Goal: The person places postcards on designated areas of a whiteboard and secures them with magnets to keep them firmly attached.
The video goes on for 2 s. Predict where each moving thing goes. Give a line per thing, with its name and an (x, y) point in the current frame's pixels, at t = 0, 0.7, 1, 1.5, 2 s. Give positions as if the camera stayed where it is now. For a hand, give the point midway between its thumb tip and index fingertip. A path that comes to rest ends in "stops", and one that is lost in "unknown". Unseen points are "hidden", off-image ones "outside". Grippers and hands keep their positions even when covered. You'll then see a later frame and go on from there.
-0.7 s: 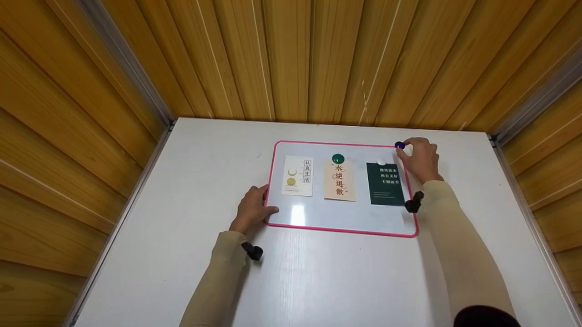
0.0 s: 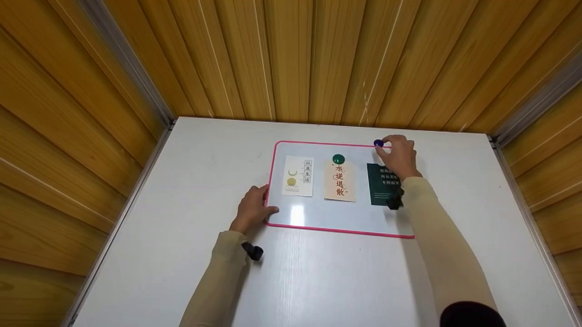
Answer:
round blue magnet: (378, 143) (358, 142) (350, 141) (340, 138) (327, 139)
right hand: (384, 148) (362, 146) (355, 146) (345, 143) (331, 144)

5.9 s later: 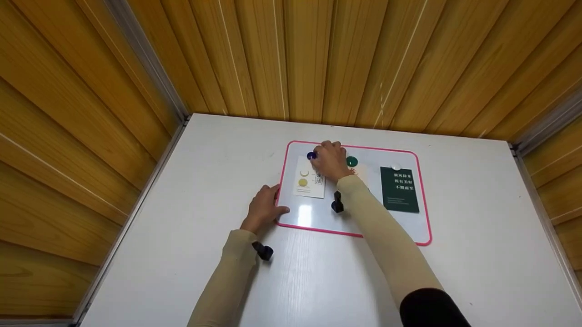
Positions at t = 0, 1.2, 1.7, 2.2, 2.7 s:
right hand: (317, 159) (326, 157) (335, 159) (342, 164) (360, 170)

